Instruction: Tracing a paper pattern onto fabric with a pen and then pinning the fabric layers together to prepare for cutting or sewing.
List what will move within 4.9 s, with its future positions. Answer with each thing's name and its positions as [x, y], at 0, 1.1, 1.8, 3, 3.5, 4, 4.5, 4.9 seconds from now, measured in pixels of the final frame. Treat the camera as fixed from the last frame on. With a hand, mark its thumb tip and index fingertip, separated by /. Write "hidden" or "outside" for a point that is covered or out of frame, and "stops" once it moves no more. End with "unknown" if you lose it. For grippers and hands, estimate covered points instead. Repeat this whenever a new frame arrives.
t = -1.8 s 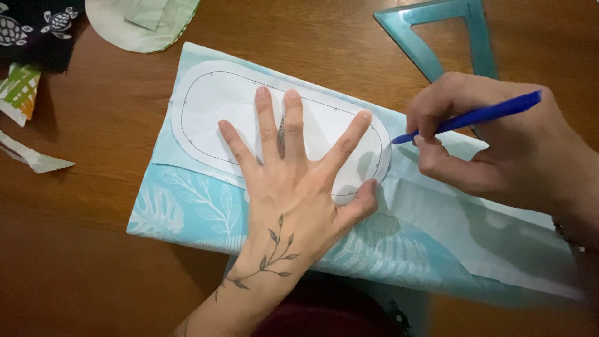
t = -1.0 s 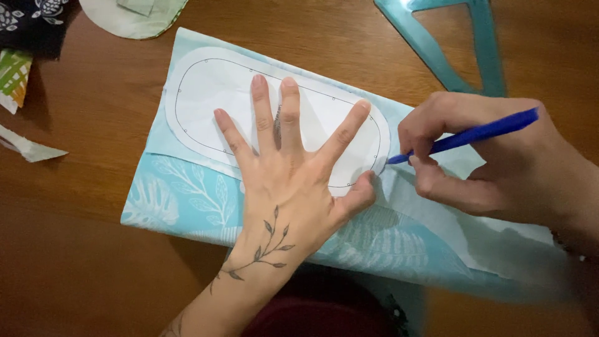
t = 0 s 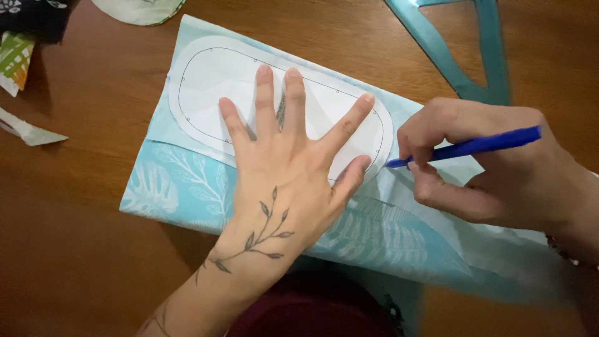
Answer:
blue pen: [464, 149] [433, 185] [400, 155] [263, 162] [235, 162] [249, 165] [264, 172] [289, 173]
left hand: [368, 157]/[368, 92] [369, 163]/[366, 93] [370, 168]/[364, 95] [244, 152]/[270, 126] [250, 126]/[251, 116] [250, 150]/[253, 123] [255, 156]/[270, 122] [248, 145]/[271, 154]
right hand: [410, 168]/[413, 166] [378, 204]/[379, 196] [402, 166]/[388, 142] [231, 175]/[224, 167] [214, 178]/[211, 176] [228, 179]/[225, 179] [245, 185]/[241, 186] [271, 181]/[262, 186]

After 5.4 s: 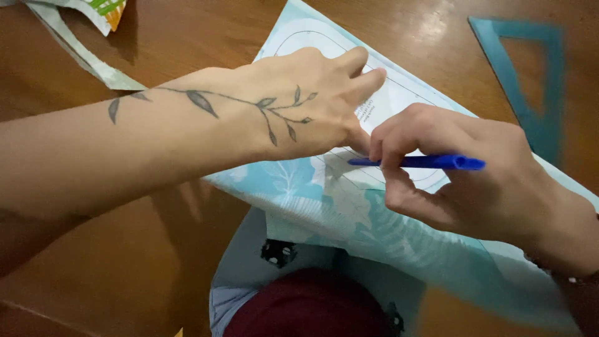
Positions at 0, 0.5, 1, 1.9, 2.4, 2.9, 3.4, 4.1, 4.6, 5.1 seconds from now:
blue pen: [417, 162] [437, 173] [457, 184] [490, 196] [508, 198] [530, 186] [517, 128] [438, 185] [476, 170] [430, 100]
left hand: [336, 130]/[356, 156] [336, 122]/[389, 162] [344, 123]/[403, 163] [339, 113]/[402, 161] [335, 113]/[402, 160] [329, 108]/[402, 159] [339, 131]/[416, 127] [401, 104]/[400, 75] [319, 91]/[367, 97] [297, 103]/[347, 92]
right hand: [388, 169]/[395, 172] [409, 180]/[411, 181] [427, 191]/[435, 192] [450, 206]/[463, 204] [458, 210]/[479, 205] [478, 197]/[499, 195] [502, 158]/[488, 139] [419, 174]/[431, 152] [459, 163]/[453, 144] [375, 118]/[376, 105]

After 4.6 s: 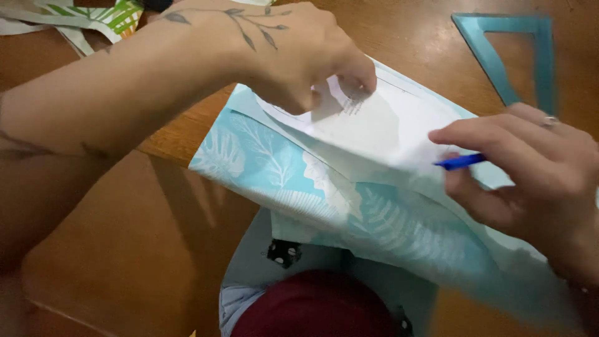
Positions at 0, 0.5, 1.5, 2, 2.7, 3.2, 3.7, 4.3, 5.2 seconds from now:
blue pen: [463, 161] [391, 88] [304, 83] [310, 84] [358, 77] [464, 53] [530, 38] outside outside
white oval paper pattern: [360, 117] [360, 116] [360, 116] [360, 116] [360, 116] [360, 116] [356, 104] outside outside
left hand: [311, 93]/[359, 98] [295, 106]/[342, 94] [282, 41]/[295, 27] unknown
right hand: [447, 155]/[439, 137] [351, 110]/[351, 98] [281, 93]/[282, 89] [288, 97]/[283, 91] [327, 107]/[326, 91] [410, 138]/[449, 65] [441, 106]/[483, 81] outside outside

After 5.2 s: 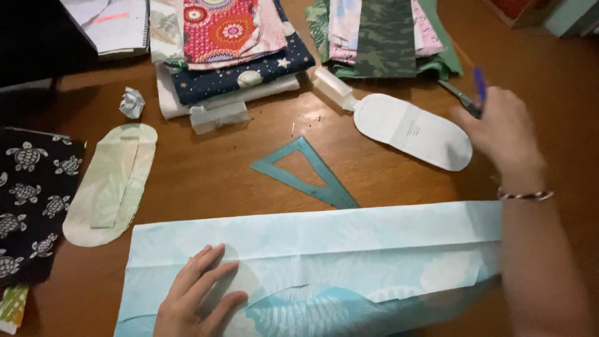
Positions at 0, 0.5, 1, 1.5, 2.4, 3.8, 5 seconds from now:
blue pen: [480, 86] [343, 137] [359, 142] [351, 142] stops
left hand: [243, 294]/[236, 266] [241, 293]/[235, 267] [240, 290]/[231, 269] [234, 289]/[226, 271] [233, 290]/[227, 271] [247, 276]/[193, 238] [253, 277]/[199, 233]
right hand: [452, 114]/[471, 116] [375, 140]/[369, 146] [318, 126]/[320, 119] [323, 119]/[333, 129] [306, 127]/[295, 100] [222, 232]/[224, 234] [219, 227]/[222, 228]

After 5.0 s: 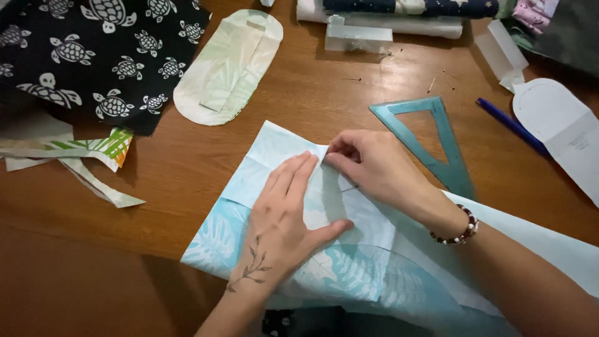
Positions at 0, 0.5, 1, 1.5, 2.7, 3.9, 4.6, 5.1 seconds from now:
light blue leaf-print fabric: [384, 243] [382, 241] [385, 242] [385, 242] [386, 232] [385, 243] [395, 258] [391, 248]
sewing pin: [323, 159] [323, 152] [304, 176] stops
sewing pin: [349, 189] [349, 189] [349, 189] [385, 184] [386, 213] [376, 248] [383, 247] [382, 247]
left hand: [349, 223]/[314, 155] [350, 220]/[311, 158] [352, 222]/[312, 155] [343, 195]/[321, 154] [363, 211]/[375, 180] [373, 239]/[373, 211] [357, 243]/[351, 201] [367, 206]/[339, 183]
right hand: [328, 158]/[328, 161] [333, 154]/[329, 158] [338, 184]/[343, 170] [390, 184]/[387, 191] [391, 219]/[389, 222] [380, 251]/[378, 251] stops

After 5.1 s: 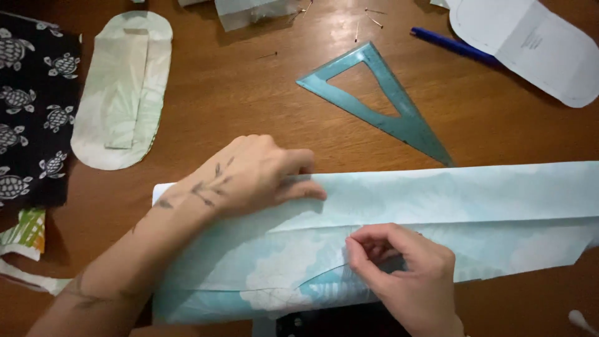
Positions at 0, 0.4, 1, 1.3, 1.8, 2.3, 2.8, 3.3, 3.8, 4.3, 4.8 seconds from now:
light blue leaf-print fabric: [360, 234] [361, 234] [328, 244] [312, 249] [288, 247] [279, 250] [274, 265] [266, 275] [220, 328] stops
sewing pin: [348, 239] [349, 234] [285, 257] [266, 260] [273, 262] [269, 268] [264, 272] [262, 274] [290, 281] [290, 281] hidden
sewing pin: [268, 54] [268, 54] [268, 54] [268, 54] [268, 54] [268, 54] [268, 54] [268, 54] [268, 54] [272, 62] [182, 190]
left hand: [325, 194]/[289, 179] [318, 231]/[297, 167] [253, 253]/[253, 200] [257, 282]/[249, 203] [237, 279]/[212, 261] [259, 294]/[235, 272] [255, 293]/[222, 282] [258, 303]/[233, 286] [251, 290]/[244, 268] [254, 247]/[227, 220] [250, 255]/[192, 217]
right hand: [351, 241]/[351, 243] [350, 242]/[351, 240] [282, 265]/[279, 262] [260, 270]/[260, 270] [265, 272]/[263, 273] [263, 272]/[267, 271] [257, 270]/[262, 271] [252, 272]/[259, 261] [314, 184]/[310, 181] [271, 59]/[277, 52] [162, 169]/[156, 172]

